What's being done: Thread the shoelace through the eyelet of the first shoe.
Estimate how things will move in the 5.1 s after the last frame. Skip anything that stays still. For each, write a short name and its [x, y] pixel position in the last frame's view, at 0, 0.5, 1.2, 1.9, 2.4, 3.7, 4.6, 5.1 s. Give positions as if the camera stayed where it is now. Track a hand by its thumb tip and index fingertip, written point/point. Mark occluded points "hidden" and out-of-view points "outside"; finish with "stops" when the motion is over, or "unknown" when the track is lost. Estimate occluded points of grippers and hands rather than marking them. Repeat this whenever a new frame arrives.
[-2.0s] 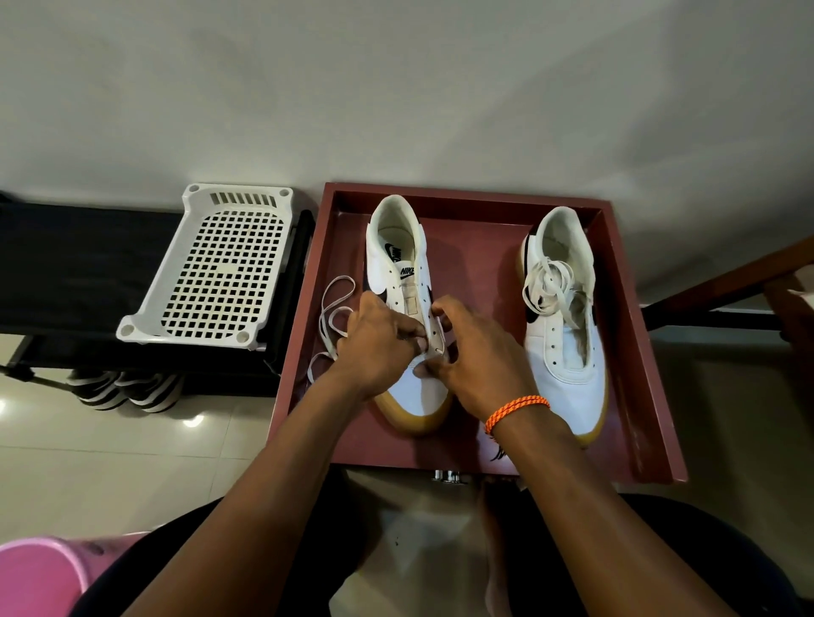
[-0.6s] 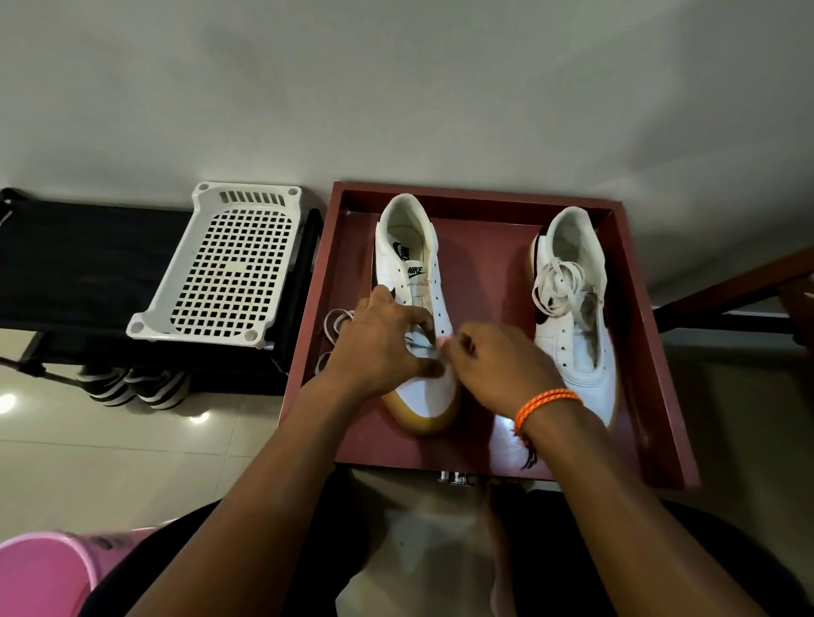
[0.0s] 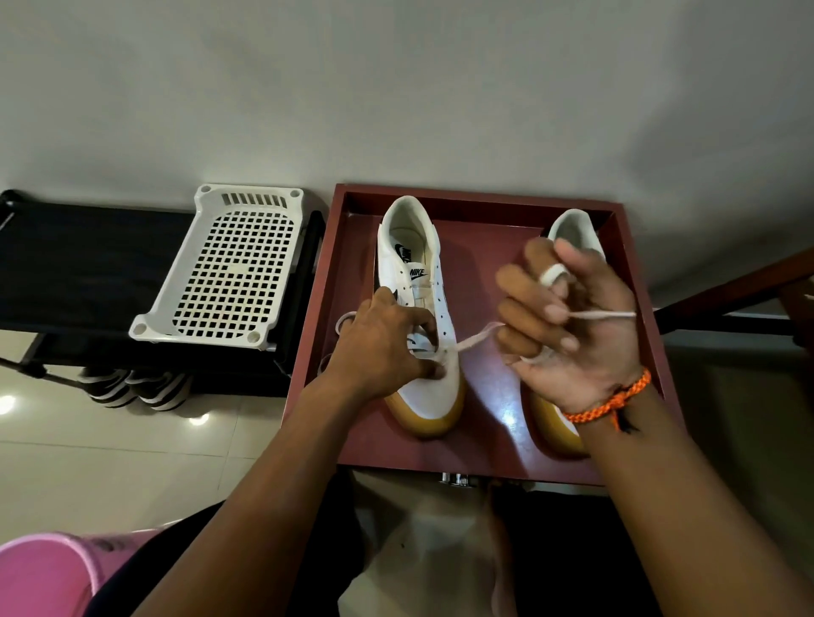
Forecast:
white shoelace: [473, 340] [448, 357] [453, 338] [353, 383] [429, 325] hidden hidden [351, 321]
left hand: [451, 373]/[436, 334] [439, 363]/[431, 328] [424, 353]/[384, 345] [409, 328]/[384, 370] [399, 161]/[418, 248] unknown
right hand: [517, 250]/[534, 287] [437, 317]/[451, 350] [469, 347]/[464, 340] [441, 343]/[450, 365] [526, 205]/[506, 270] unknown

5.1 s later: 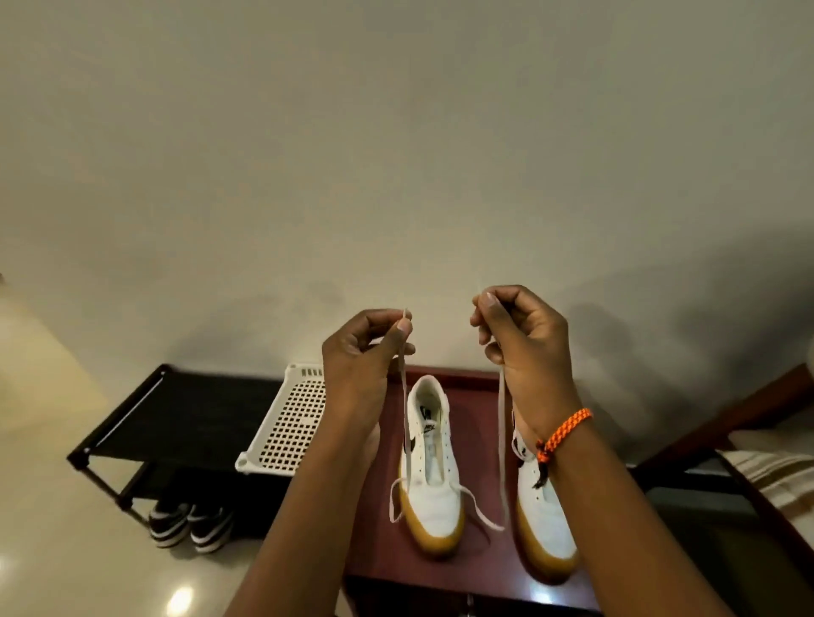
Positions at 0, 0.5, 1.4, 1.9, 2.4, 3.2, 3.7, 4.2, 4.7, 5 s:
white shoelace: [407, 439] [405, 518] [402, 526] [402, 525] [394, 513] [393, 512] [394, 495] [394, 504] [390, 494] [392, 524]
left hand: [406, 324]/[406, 319] [393, 461]/[396, 458] [414, 483]/[410, 478] [422, 479]/[412, 476] [403, 448]/[408, 458] [411, 461]/[410, 472] [391, 418]/[393, 423] [415, 449]/[411, 464] [382, 412]/[385, 417] [419, 470]/[408, 481]
right hand: [486, 299]/[476, 309] [454, 453]/[448, 449] [431, 478]/[423, 475] [432, 471]/[436, 469] [430, 478]/[432, 477] stops

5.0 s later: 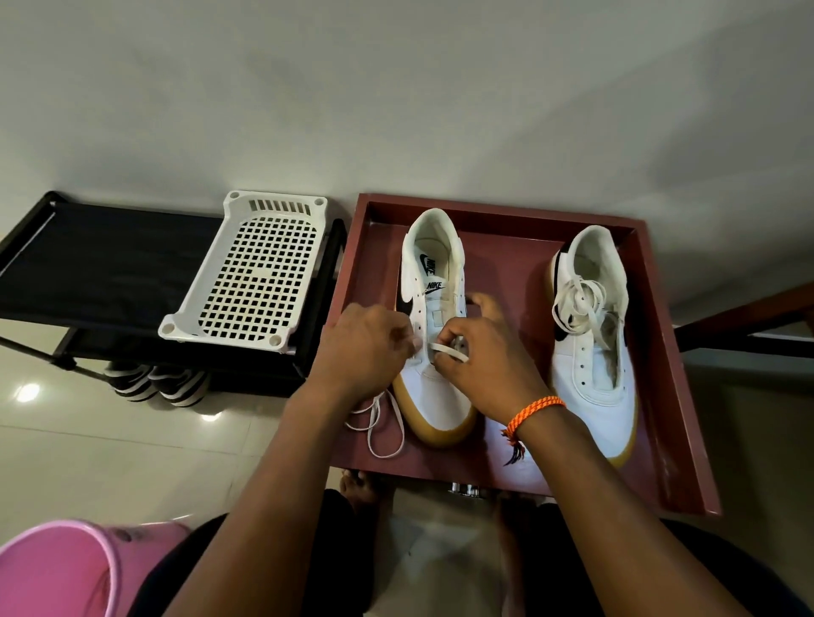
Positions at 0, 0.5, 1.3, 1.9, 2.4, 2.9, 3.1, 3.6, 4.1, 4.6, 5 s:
white shoelace: [379, 407] [379, 381] [379, 382] [423, 329] [408, 318] [447, 296] [420, 295] [367, 320] [352, 316] stops
left hand: [418, 338]/[402, 354] [388, 282]/[391, 301] [384, 288]/[384, 285] [399, 283]/[429, 280] [344, 281]/[361, 290] [432, 297]/[435, 320] [376, 295]/[382, 316] [452, 298]/[473, 287] [458, 306]/[459, 303] [431, 324]/[428, 329] [443, 332]/[444, 329]
right hand: [433, 357]/[437, 354] [434, 358]/[437, 350] [404, 373]/[408, 364] [495, 277]/[490, 272] [531, 262]/[527, 258] [478, 285]/[475, 280] [518, 273]/[514, 271] [459, 309]/[447, 302] [471, 310]/[465, 306] [472, 337]/[471, 338] [463, 354]/[470, 344]

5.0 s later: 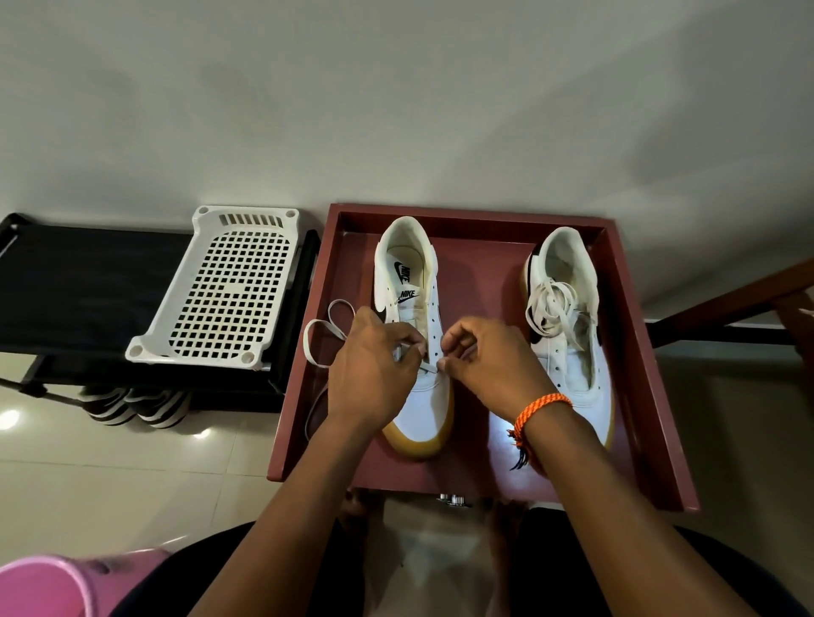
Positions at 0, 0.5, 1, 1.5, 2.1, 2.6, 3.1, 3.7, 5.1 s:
white shoelace: [327, 331] [331, 336] [330, 332] [415, 347] [418, 351] [414, 347] [427, 351] [423, 349] [421, 331]
left hand: [418, 341]/[419, 338] [417, 342]/[416, 350] [435, 367]/[426, 353] [436, 365]/[421, 343] [439, 368]/[426, 349] [440, 366]/[426, 352] [437, 367]/[424, 345] [437, 371]/[426, 354] [439, 366]/[424, 358]
right hand: [439, 362]/[445, 352] [440, 363]/[448, 353] [438, 353]/[444, 356] [469, 286]/[466, 299] [434, 318]/[441, 346] [434, 346]/[444, 366] [478, 283]/[468, 279] [439, 316]/[442, 340] [433, 340]/[444, 353]

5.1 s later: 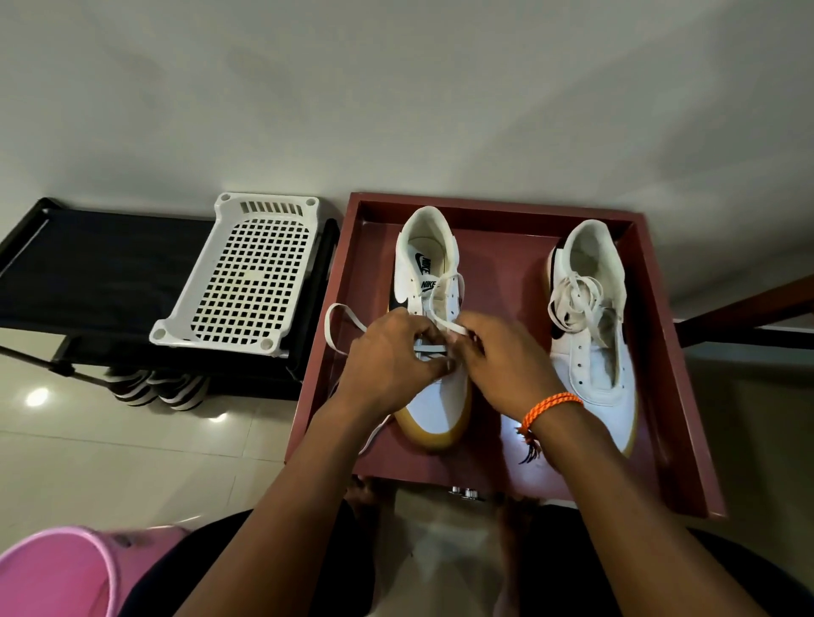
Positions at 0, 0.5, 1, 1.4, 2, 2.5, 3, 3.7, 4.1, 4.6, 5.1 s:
white shoelace: [439, 323] [448, 320] [468, 327] [414, 355] [460, 316] [462, 312] [463, 311] [452, 328] [446, 332] [457, 338] [439, 340]
left hand: [457, 358]/[441, 350] [456, 359]/[441, 349] [434, 347]/[400, 344] [427, 314]/[415, 335] [395, 266]/[411, 280] [366, 278]/[389, 277] [383, 292]/[413, 281] [428, 296]/[453, 286] [442, 304]/[445, 301] [423, 311]/[423, 320] [435, 322]/[441, 330]
right hand: [452, 332]/[462, 345] [472, 289]/[469, 315] [498, 326]/[493, 321] [450, 320]/[439, 309] [510, 255]/[506, 252] [497, 265]/[491, 262] [506, 275]/[501, 273] [442, 311]/[436, 304] [458, 304]/[454, 302] [472, 308]/[458, 307] [446, 348]/[457, 311]

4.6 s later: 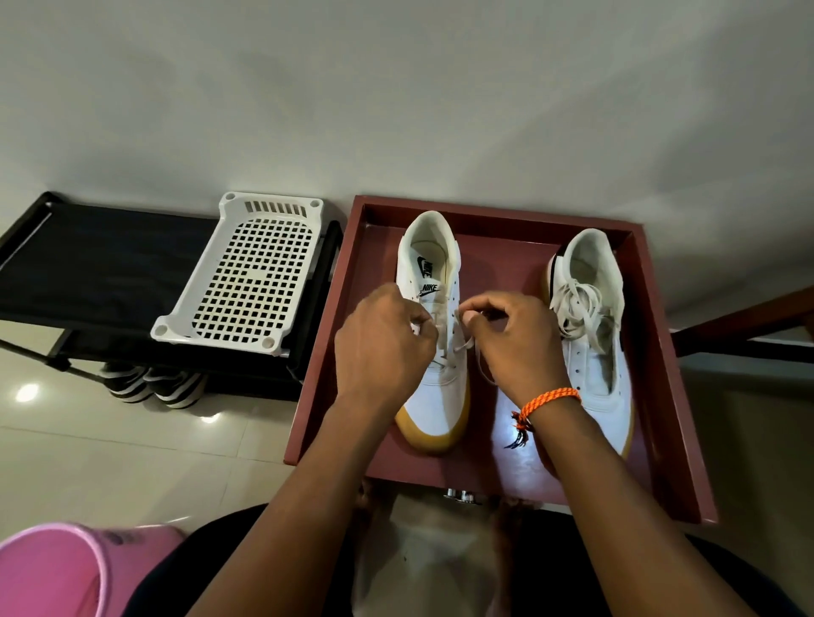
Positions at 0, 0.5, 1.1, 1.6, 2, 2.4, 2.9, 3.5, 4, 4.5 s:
white shoelace: [458, 341] [440, 343] [443, 347] [442, 337] [464, 337] [473, 335] [451, 334] [476, 323] [446, 336] [477, 343]
left hand: [425, 313]/[425, 322] [436, 325]/[442, 333] [443, 329]/[447, 332] [457, 337]/[449, 329] [457, 340]/[451, 337] [457, 340]/[448, 339] [456, 339]/[448, 336] [454, 344]/[447, 338] [453, 343]/[450, 336] [452, 345]/[443, 345]
right hand: [473, 312]/[459, 310] [447, 350]/[458, 314] [452, 348]/[454, 313] [461, 334]/[462, 338] [467, 309]/[457, 309] [504, 274]/[491, 277] [461, 329]/[459, 343] [532, 252]/[525, 265] [462, 318]/[463, 346] [472, 293]/[481, 330]

